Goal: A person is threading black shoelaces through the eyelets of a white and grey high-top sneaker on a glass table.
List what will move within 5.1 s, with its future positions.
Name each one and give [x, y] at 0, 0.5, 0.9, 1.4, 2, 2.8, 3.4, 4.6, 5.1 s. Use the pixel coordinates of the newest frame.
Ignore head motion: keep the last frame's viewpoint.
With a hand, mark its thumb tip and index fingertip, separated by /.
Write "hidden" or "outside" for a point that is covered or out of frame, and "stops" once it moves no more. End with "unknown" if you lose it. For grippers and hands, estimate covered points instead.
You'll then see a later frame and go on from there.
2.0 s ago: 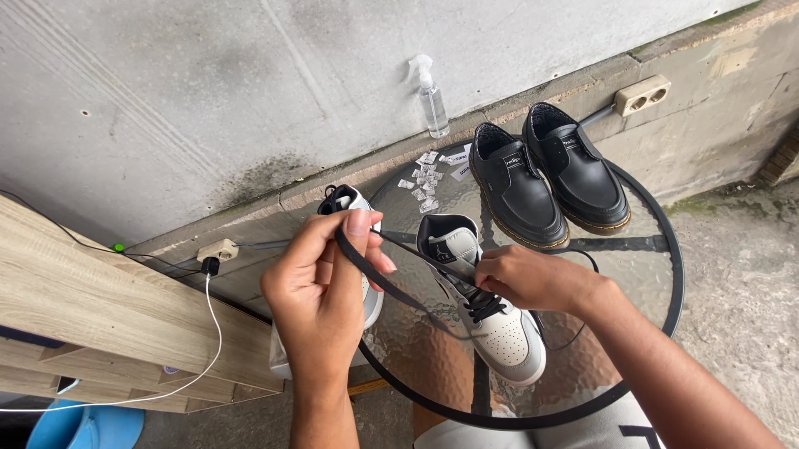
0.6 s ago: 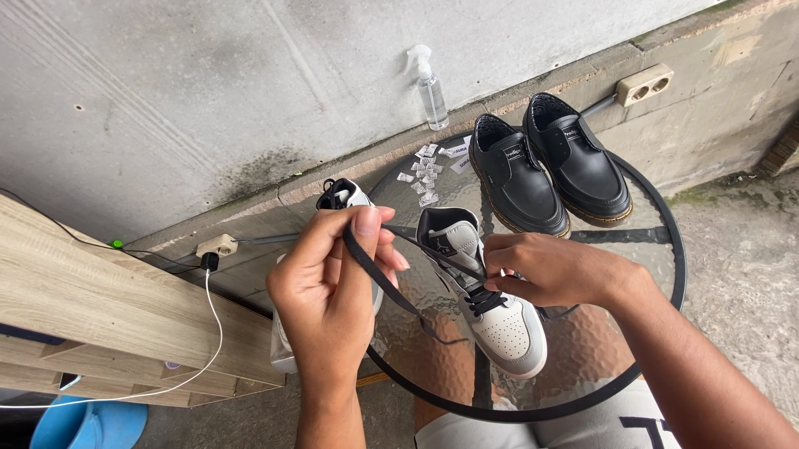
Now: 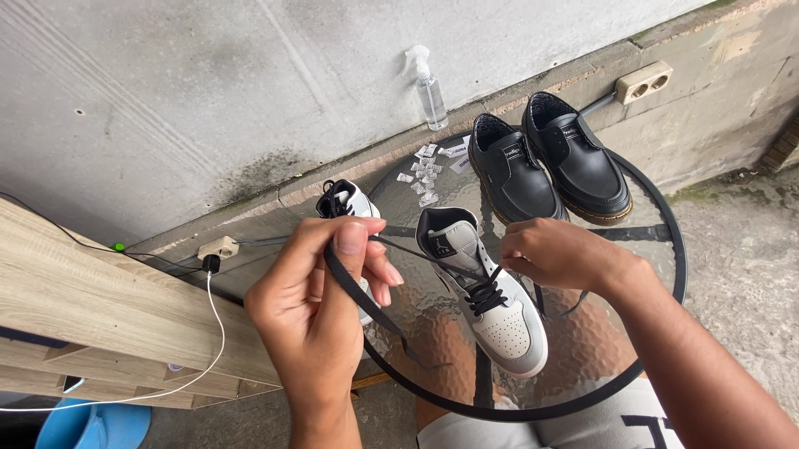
black shoelace: [447, 266] [454, 269] [448, 266] [479, 291] [489, 285] [492, 286] [475, 295] [474, 290] [481, 292]
left hand: [355, 233]/[379, 228] [400, 222]/[428, 215] [340, 229]/[364, 229] [333, 312]/[355, 319] [489, 275]/[490, 264] [482, 280]/[493, 278] [483, 263]/[489, 262] [429, 250]/[437, 247] [461, 273]/[472, 290]
right hand: [503, 267]/[515, 271] [473, 296]/[470, 302] [488, 288]/[488, 279] [500, 248]/[510, 258] [496, 266]/[488, 269] [491, 259]/[490, 269] [485, 256]/[483, 260] [497, 269]/[497, 279] [492, 280]/[490, 280]

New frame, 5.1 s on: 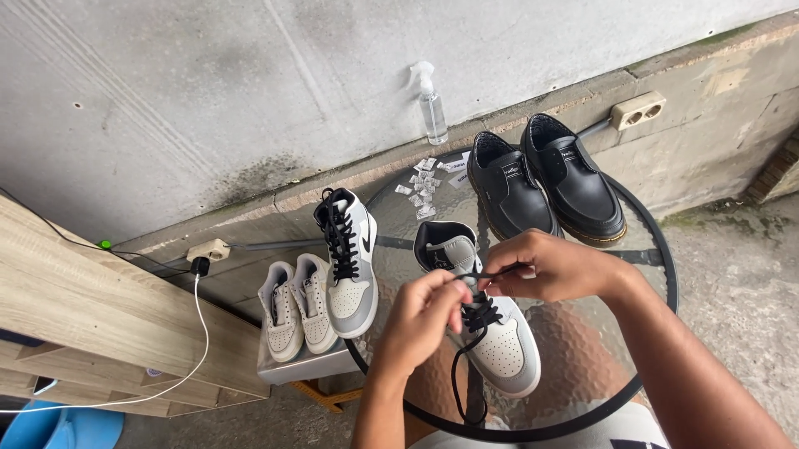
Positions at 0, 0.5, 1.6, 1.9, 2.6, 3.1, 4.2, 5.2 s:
left hand: [459, 289]/[469, 307] [478, 308]/[495, 328] [481, 299]/[484, 287] [474, 293]/[478, 295] [442, 320]/[448, 327] [429, 353]/[433, 358] [309, 318]/[319, 309] [87, 403]/[93, 403]
right hand: [490, 297]/[487, 298] [492, 273]/[478, 270] [486, 291]/[488, 277] [481, 295]/[483, 274] [486, 292]/[483, 281] [485, 290]/[483, 281] [491, 294]/[490, 285] [494, 292]/[485, 284]

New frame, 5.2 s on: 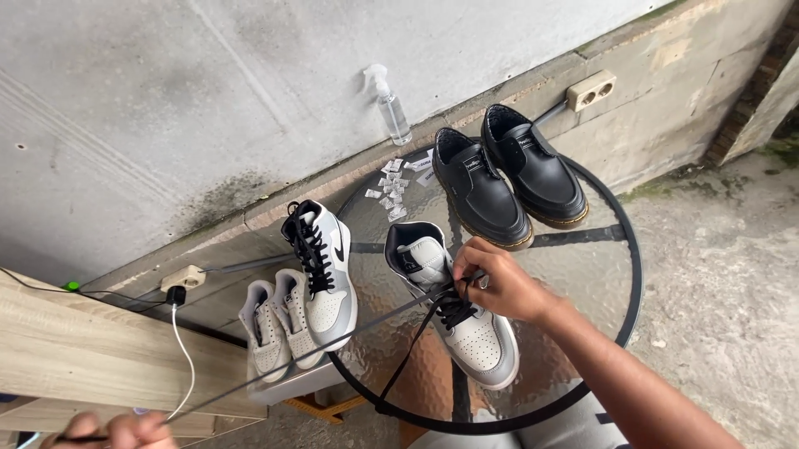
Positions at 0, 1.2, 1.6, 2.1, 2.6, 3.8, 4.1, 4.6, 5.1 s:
left hand: outside [446, 294]/[441, 296] [444, 297]/[441, 300] [436, 294]/[435, 293] [381, 304]/[384, 302] [389, 303]/[391, 302] [391, 303]/[396, 305] [392, 304]/[396, 307] [388, 311]/[393, 311]

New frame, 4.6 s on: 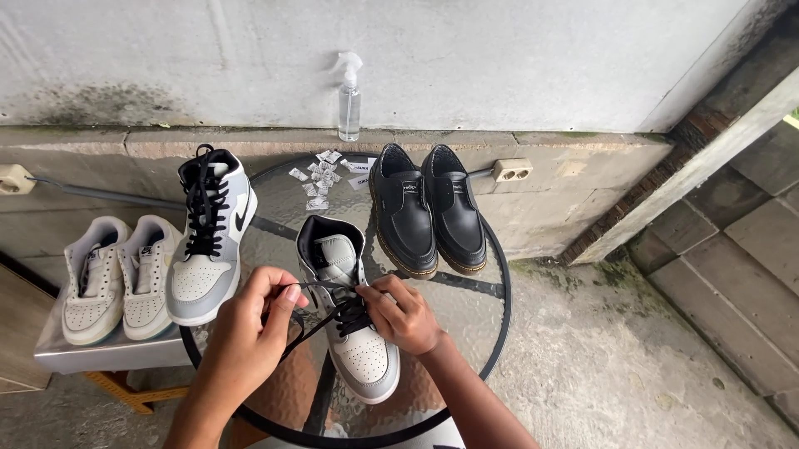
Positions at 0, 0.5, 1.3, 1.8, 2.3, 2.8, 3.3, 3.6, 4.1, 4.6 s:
left hand: [295, 292]/[296, 296] [289, 298]/[292, 300] [274, 337]/[275, 336] [287, 328]/[290, 327] [295, 319]/[299, 314] [311, 314]/[315, 314] [315, 316]/[316, 313] [313, 322]/[315, 318] [305, 299]/[308, 297] [332, 308]/[342, 293]
right hand: [371, 296]/[362, 285] [370, 296]/[362, 287] [376, 311]/[361, 292] [348, 313]/[339, 305] [366, 304]/[355, 293] [362, 307]/[352, 296] [361, 308]/[351, 295] [360, 311]/[350, 295] [354, 312]/[347, 295] [377, 290]/[388, 300]

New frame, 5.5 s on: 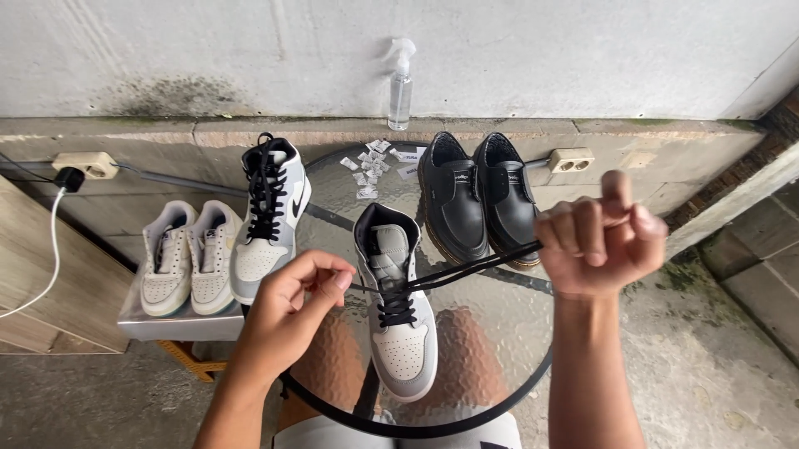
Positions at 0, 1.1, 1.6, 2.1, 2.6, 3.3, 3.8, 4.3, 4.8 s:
black shoelace: [399, 294] [381, 292] [387, 287] [391, 304] [398, 302] [403, 310] [404, 310] [401, 315] [392, 324]
left hand: [345, 279]/[355, 278] [279, 204]/[286, 190] [339, 284]/[352, 267] [327, 315]/[335, 307] [328, 316]/[330, 310] [353, 316]/[357, 298] [359, 340]/[368, 313] [363, 307]/[363, 294] [371, 308]/[365, 296]
right hand: [635, 218]/[618, 222] [388, 310]/[385, 303] [435, 263]/[419, 283] [433, 287]/[430, 306] [509, 271]/[499, 293] [444, 317]/[447, 321] [462, 296]/[467, 309] [433, 324]/[438, 333] [404, 343]/[408, 344]

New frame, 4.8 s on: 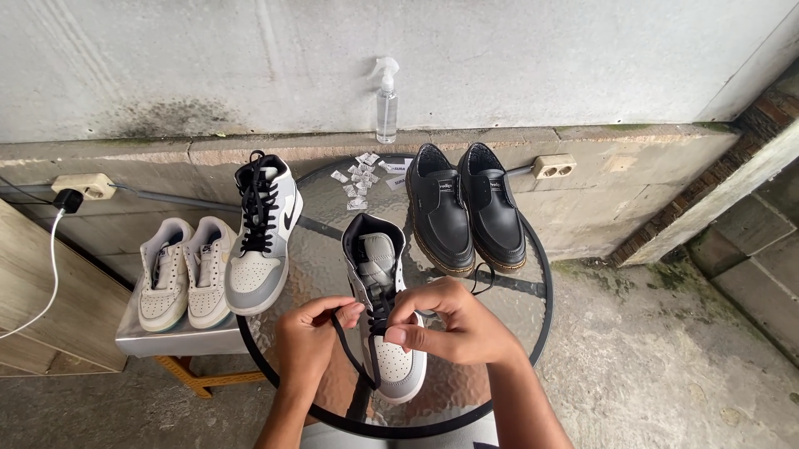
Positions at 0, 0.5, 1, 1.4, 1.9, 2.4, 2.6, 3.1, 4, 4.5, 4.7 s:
white and grey high-top sneaker: [383, 311] [382, 310] [378, 309] [373, 314] [383, 323] [394, 330] [391, 331] [384, 335] [383, 330] [380, 328] [374, 326]
left hand: [360, 309]/[354, 298] [335, 312]/[344, 294] [348, 305]/[345, 289] [348, 310]/[344, 297] [354, 310]/[359, 302] [361, 313]/[363, 300] [363, 310]/[363, 307] [359, 310]/[361, 306] [359, 311]/[363, 296] [388, 327]/[378, 294] [376, 316]/[370, 293]
right hand: [387, 336]/[391, 337] [395, 325]/[402, 336] [391, 318]/[395, 324] [391, 312]/[391, 318] [381, 288]/[369, 289] [378, 305]/[370, 309] [380, 304]/[372, 309] [383, 303]/[372, 307] [402, 294]/[401, 302] [405, 280]/[403, 287] [419, 279]/[412, 286]

